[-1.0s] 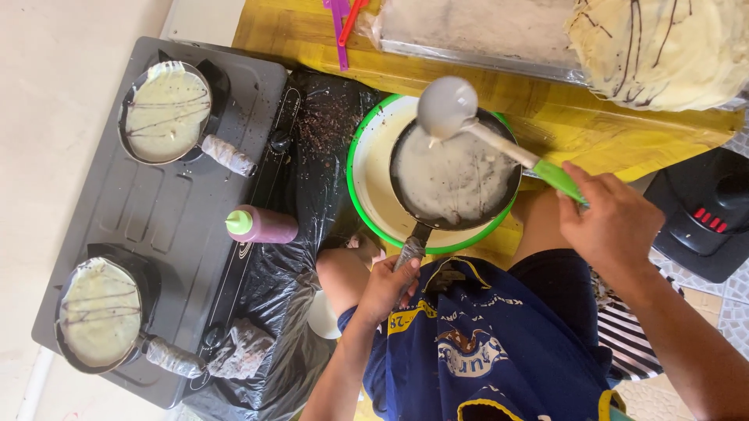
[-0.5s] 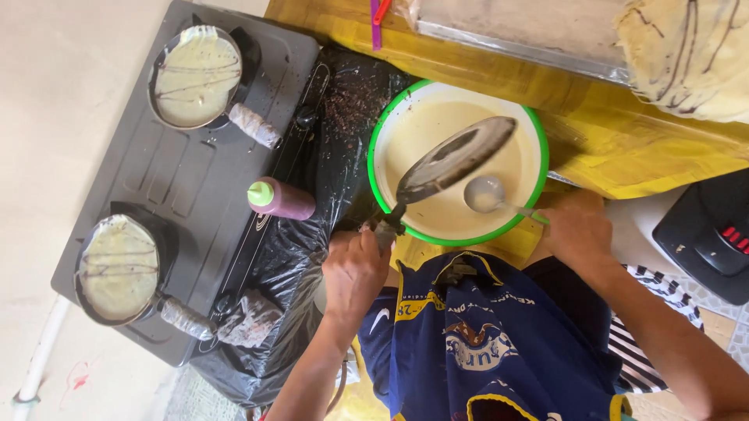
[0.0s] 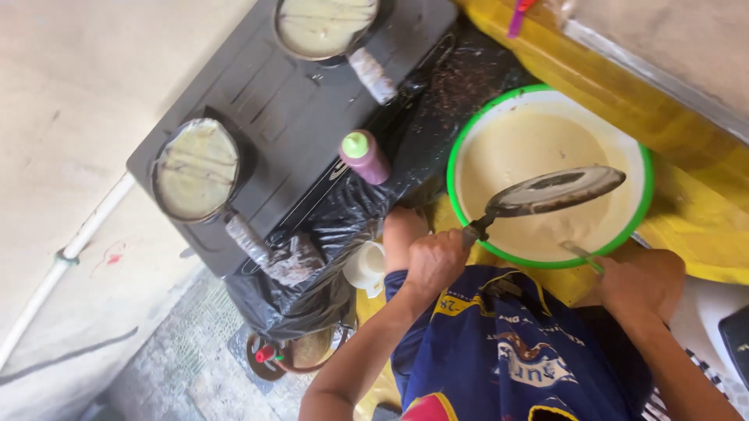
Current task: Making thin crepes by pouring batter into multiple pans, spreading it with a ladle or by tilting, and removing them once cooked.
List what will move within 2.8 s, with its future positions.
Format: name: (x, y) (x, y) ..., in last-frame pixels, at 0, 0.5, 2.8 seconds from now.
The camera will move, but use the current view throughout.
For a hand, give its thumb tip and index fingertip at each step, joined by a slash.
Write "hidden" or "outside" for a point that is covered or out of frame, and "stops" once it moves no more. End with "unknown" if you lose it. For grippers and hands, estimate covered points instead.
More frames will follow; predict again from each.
metal ladle with green handle: (582, 255) (596, 263) (596, 263)
frying pan with wrapped handle: (197, 174) (197, 174) outside
left hand: (466, 241)/(454, 250) (509, 259)/(505, 261) unknown
right hand: (603, 267)/(611, 272) (336, 247)/(332, 237) outside

